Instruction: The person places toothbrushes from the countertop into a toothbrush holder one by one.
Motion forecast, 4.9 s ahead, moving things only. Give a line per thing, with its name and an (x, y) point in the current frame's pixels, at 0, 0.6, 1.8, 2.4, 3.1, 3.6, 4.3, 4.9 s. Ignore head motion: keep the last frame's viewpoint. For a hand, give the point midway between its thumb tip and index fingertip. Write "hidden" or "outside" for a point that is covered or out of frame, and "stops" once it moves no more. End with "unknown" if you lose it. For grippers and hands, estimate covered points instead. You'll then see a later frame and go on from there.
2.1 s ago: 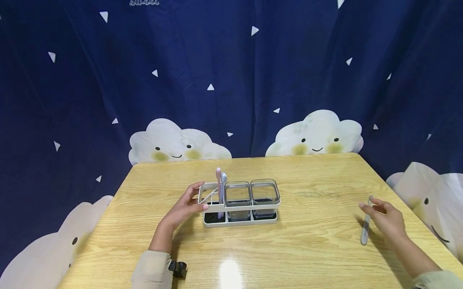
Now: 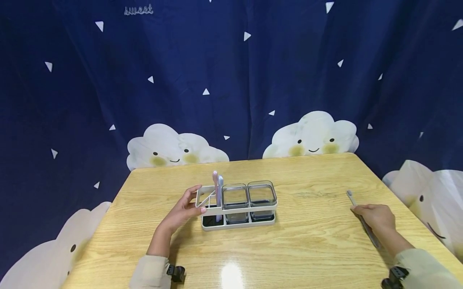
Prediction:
gray toothbrush: (362, 218) (356, 208) (364, 203) (357, 194) (342, 184) (331, 181) (315, 177) (300, 175)
right hand: (358, 208) (360, 209) (361, 191) (357, 181) (344, 176) (335, 173) (317, 168) (304, 167)

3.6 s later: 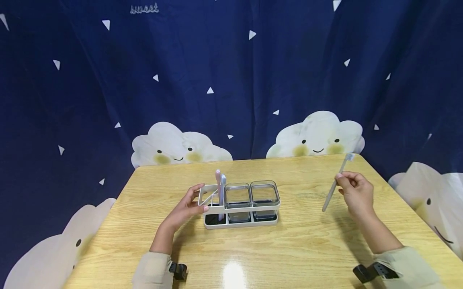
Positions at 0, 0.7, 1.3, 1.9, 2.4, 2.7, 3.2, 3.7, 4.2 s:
gray toothbrush: (336, 182) (318, 178) (304, 175) (278, 174) (257, 172) (248, 174) (237, 177) (227, 183) (225, 191)
right hand: (339, 174) (321, 168) (308, 167) (282, 167) (261, 166) (253, 168) (242, 170) (232, 177) (227, 187)

